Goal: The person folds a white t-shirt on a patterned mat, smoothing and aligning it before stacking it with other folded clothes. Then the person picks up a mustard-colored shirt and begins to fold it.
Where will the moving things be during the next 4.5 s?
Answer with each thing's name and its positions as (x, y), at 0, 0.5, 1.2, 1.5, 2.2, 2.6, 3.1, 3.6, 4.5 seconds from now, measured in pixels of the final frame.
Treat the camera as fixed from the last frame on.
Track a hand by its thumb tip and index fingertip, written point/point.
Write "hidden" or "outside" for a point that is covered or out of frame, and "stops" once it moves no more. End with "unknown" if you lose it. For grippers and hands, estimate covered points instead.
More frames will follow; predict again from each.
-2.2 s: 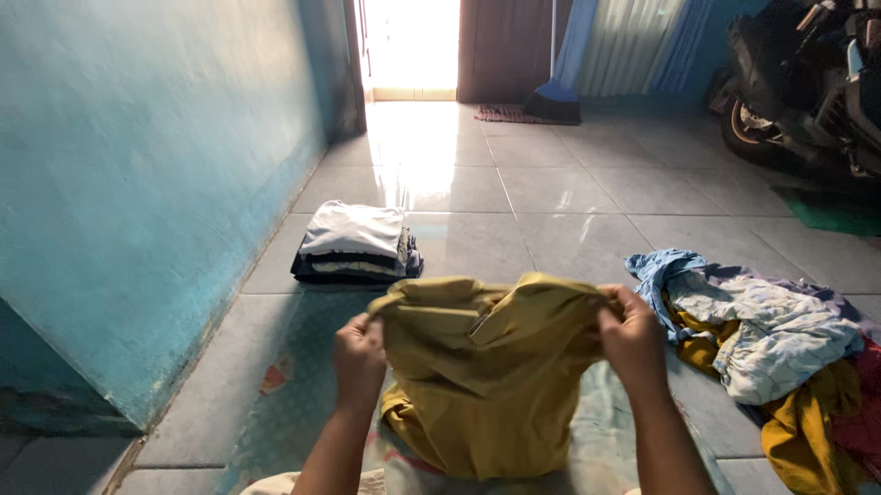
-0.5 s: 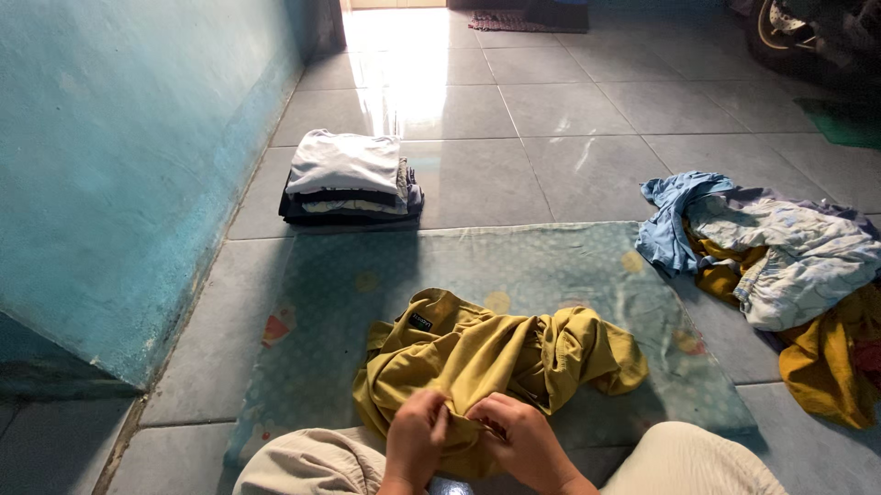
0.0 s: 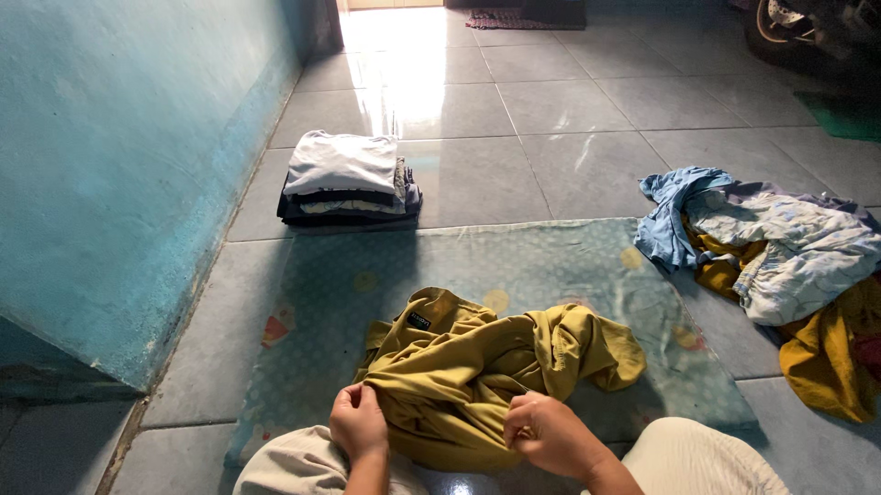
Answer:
left hand: (363, 382)/(363, 383) (451, 408)/(441, 378) (395, 376)/(412, 374) (393, 377)/(401, 360) (463, 423)/(439, 389) (447, 409)/(444, 402) (429, 386)/(438, 389) (415, 375)/(425, 365) (413, 366)/(429, 354)
right hand: (515, 441)/(508, 441) (476, 429)/(486, 416) (542, 360)/(543, 359) (484, 397)/(488, 391) (481, 427)/(499, 405) (489, 404)/(489, 403) (535, 362)/(517, 362) (514, 370)/(515, 368) (495, 389)/(495, 384)

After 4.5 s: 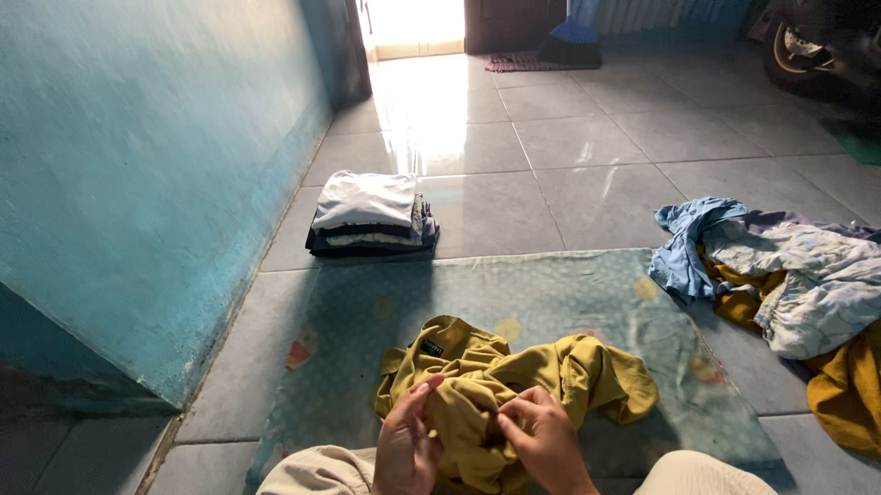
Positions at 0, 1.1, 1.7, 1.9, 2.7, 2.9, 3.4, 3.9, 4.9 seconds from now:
mustard-colored shirt: (496, 396) (499, 402) (497, 404) (497, 405) (495, 403) (476, 407) (477, 405) (477, 404) (486, 401)
left hand: (421, 390)/(437, 379) (460, 380)/(467, 387) (431, 381)/(443, 382) (441, 386)/(446, 386) (423, 373)/(427, 383) (335, 362)/(340, 369) (449, 415)/(428, 387) (468, 430)/(443, 415) (448, 441)/(437, 416)
right hand: (500, 416)/(502, 412) (519, 407)/(525, 412) (557, 379)/(541, 378) (556, 381)/(537, 379) (524, 401)/(510, 398) (568, 392)/(557, 389) (539, 419)/(543, 405) (553, 400)/(560, 393) (571, 395)/(569, 389)

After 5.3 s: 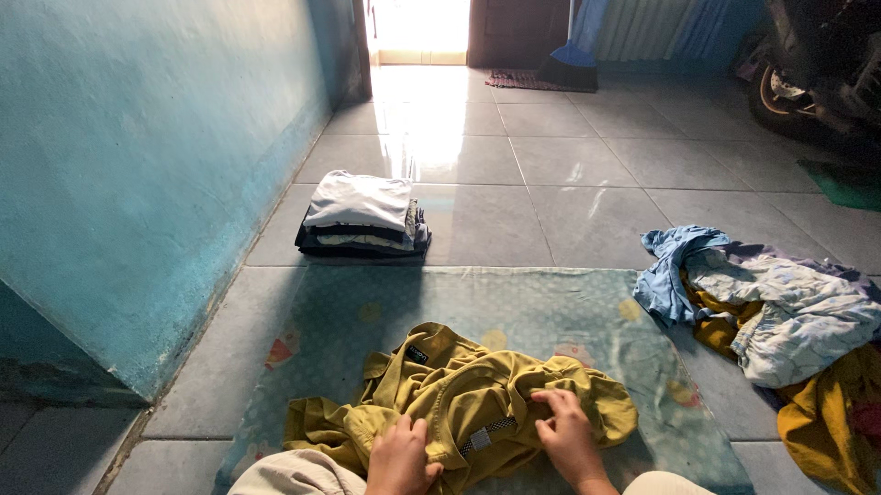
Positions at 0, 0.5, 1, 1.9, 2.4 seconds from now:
mustard-colored shirt: (471, 408) (472, 408) (464, 411) (477, 406) (454, 395)
left hand: (438, 472)/(422, 436) (422, 422)/(419, 420) (419, 381)/(409, 377) (412, 403)/(398, 409) (346, 320)/(351, 326)
right hand: (539, 423)/(535, 400) (526, 433)/(535, 390) (507, 412)/(516, 381) (578, 333)/(567, 337) (566, 361)/(562, 356)

